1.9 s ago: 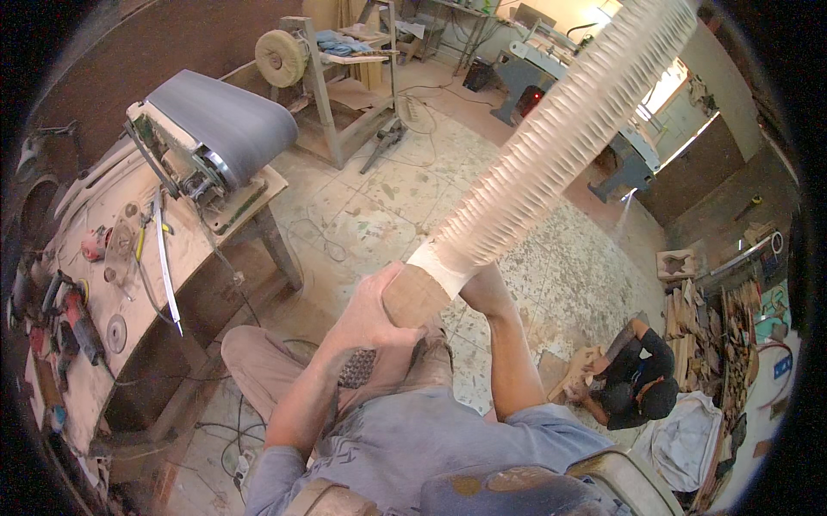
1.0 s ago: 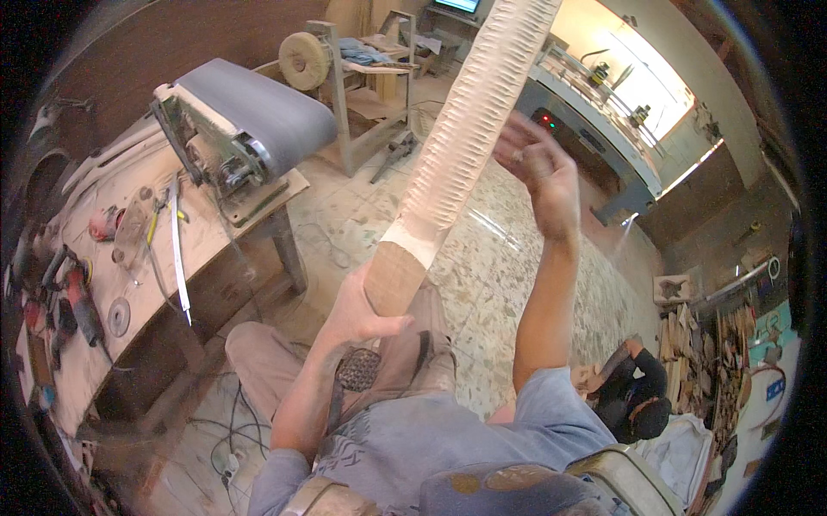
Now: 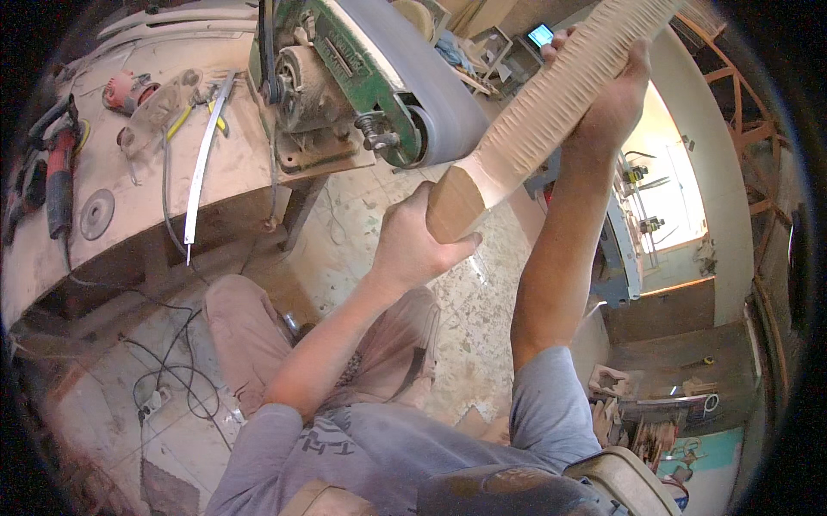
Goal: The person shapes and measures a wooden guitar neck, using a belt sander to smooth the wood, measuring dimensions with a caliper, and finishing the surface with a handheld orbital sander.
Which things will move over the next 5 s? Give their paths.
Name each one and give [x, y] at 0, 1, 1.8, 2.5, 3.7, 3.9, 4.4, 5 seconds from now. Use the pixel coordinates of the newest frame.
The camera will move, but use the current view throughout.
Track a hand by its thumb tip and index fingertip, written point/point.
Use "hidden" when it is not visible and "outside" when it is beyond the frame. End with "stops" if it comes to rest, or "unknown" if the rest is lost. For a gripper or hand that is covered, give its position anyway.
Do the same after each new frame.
wooden guitar neck: [581, 71] [528, 53] [503, 78] [517, 107] [494, 77] [509, 78] [513, 63] [521, 59]
left hand: [477, 238]/[447, 200] [475, 258]/[474, 212] [451, 245]/[495, 239] [441, 222]/[490, 246] [463, 253]/[468, 231] [481, 259]/[471, 220] [481, 256]/[478, 221] [495, 257]/[485, 213]
right hand: [640, 51]/[590, 27] outside outside [539, 21]/[569, 6] outside outside outside outside

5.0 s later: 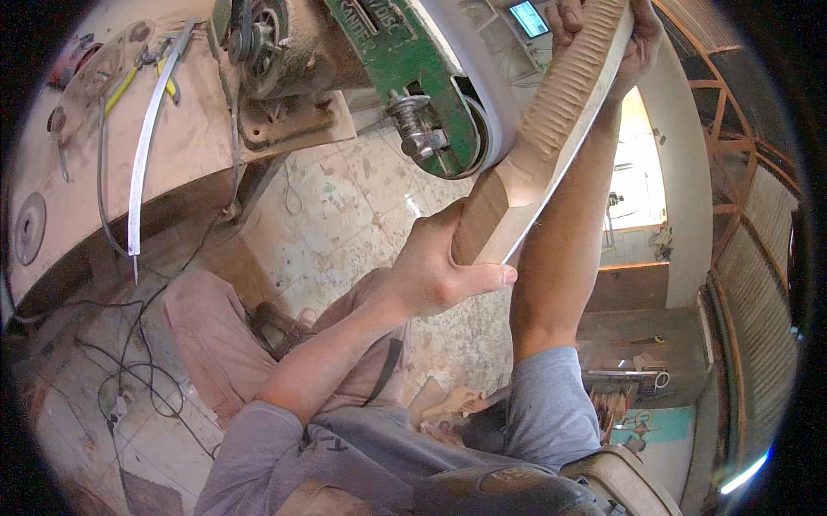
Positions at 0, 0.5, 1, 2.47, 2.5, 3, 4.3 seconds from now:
wooden guitar neck: [588, 64] [582, 60] [577, 60] [510, 200] [505, 211] [401, 284] [414, 234]
left hand: [511, 275]/[495, 217] [511, 274]/[496, 220] [503, 270]/[499, 233] [472, 286]/[471, 247] [466, 289]/[466, 237] [417, 309]/[429, 274] [428, 240]/[414, 194]
right hand: [652, 5]/outside outside outside [523, 162]/[511, 164] [515, 176]/[502, 184] [380, 262]/[375, 250] [651, 199]/[612, 116]

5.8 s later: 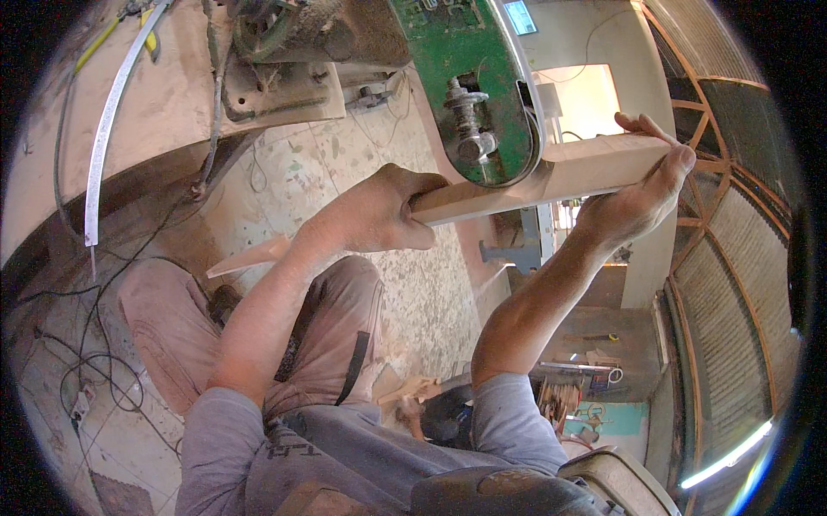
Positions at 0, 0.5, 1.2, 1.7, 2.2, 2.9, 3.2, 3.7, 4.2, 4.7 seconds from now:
wooden guitar neck: [420, 210] [419, 210] [425, 223] [423, 223] [422, 242] [428, 222] [432, 218] [438, 242] [444, 236] [450, 239]
left hand: [421, 237]/[436, 198] [421, 245]/[448, 219] [431, 246]/[445, 201] [431, 256]/[452, 218] [434, 256]/[435, 209] [438, 249]/[447, 200] [434, 250]/[447, 232] [427, 259]/[488, 245] [442, 255]/[455, 211] [446, 246]/[447, 204]
right hand: [691, 161]/[640, 120] [676, 127]/[631, 123] [688, 138]/[642, 104] [677, 123]/[628, 100] [699, 185]/[662, 133] [679, 158]/[652, 105] [668, 109]/[630, 89] [633, 86]/[626, 93] [675, 105]/[634, 61] [680, 143]/[646, 81]

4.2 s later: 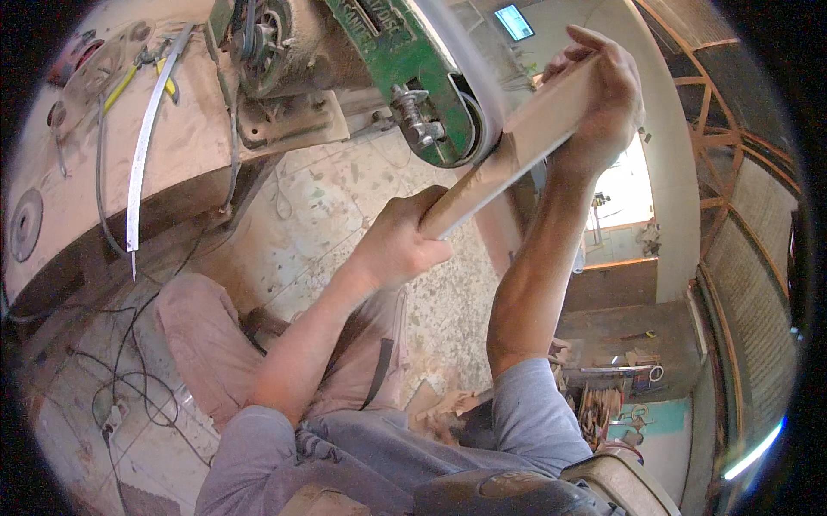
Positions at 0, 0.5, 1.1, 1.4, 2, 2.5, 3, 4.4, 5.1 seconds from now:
wooden guitar neck: [433, 224] [438, 226] [460, 202] [516, 249] [403, 294] [125, 377] [49, 372] [73, 384] [153, 349]
long metal caliper: [145, 135] [145, 135] [145, 135] [145, 135] [145, 135] [145, 135] [145, 135] [192, 161] [307, 327]
left hand: [441, 248]/[451, 207] [444, 239]/[440, 201] [465, 216]/[465, 215] [488, 253]/[479, 223] [400, 283]/[435, 253] unknown
right hand: [616, 56]/[571, 29] [633, 91]/[582, 43] [576, 48]/[566, 47] [682, 235]/[681, 189] [505, 285]/[512, 258] [344, 375]/[310, 328] [212, 307]/[189, 273] [235, 276]/[222, 278] [316, 311]/[332, 286]

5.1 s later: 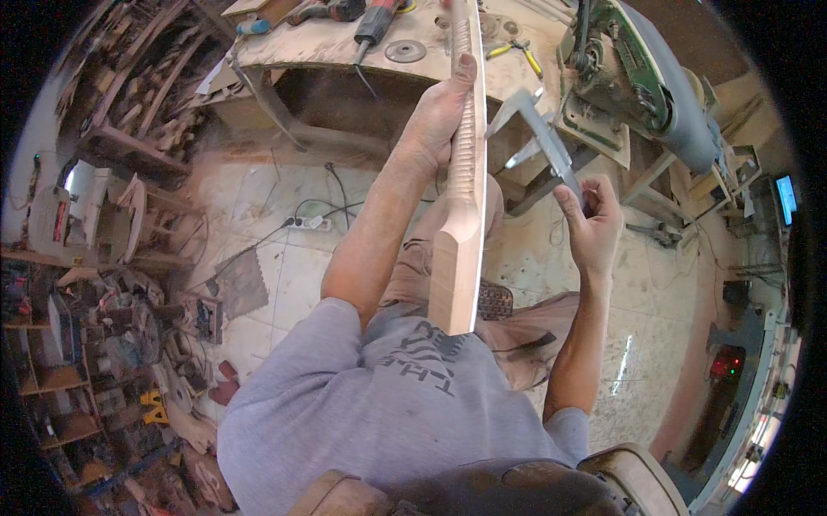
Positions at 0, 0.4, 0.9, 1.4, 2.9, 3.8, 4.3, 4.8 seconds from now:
wooden guitar neck: [468, 116] [482, 107] [491, 105] [487, 107] [470, 55] [467, 49] [437, 49] [447, 80]
long metal caliper: [553, 152] [567, 194] [571, 210] [563, 210] [593, 143] [592, 120] [596, 120] [588, 159]
left hand: [462, 55]/[482, 100] [472, 52]/[495, 94] [481, 50]/[504, 96] [473, 52]/[495, 93] [420, 18]/[485, 38] [447, 25]/outside [409, 29]/[438, 51] [451, 37]/[467, 54]
right hand: [557, 185]/[572, 196] [559, 214]/[595, 198] [563, 219]/[585, 199] [548, 223]/[586, 218] [548, 137]/[584, 154] [547, 108]/[583, 130] [546, 104]/[579, 124] [540, 148]/[577, 161]

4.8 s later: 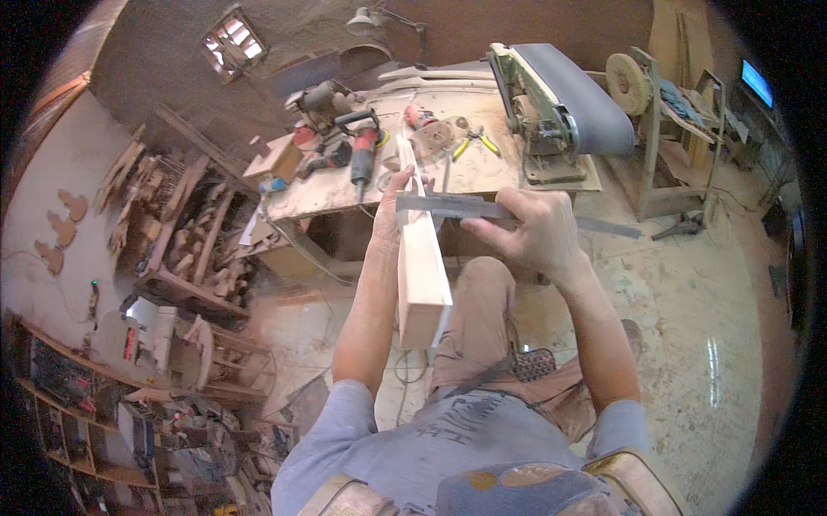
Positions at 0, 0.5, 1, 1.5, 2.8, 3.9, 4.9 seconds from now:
wooden guitar neck: [413, 200] [407, 200] [349, 200] [369, 211] [634, 241] [602, 222] [607, 225]
long metal caliper: [507, 212] [514, 205] [506, 191] [484, 175] stops
left hand: [403, 167]/[420, 173] [413, 184]/[407, 181] [342, 184]/[327, 193] [350, 199]/[344, 204] [612, 290]/[612, 258] [602, 278]/[617, 262] [608, 289]/[619, 278]
right hand: [474, 223]/[509, 216] [520, 220]/[528, 236] [507, 189]/[504, 183] [513, 208]/[505, 193] unknown

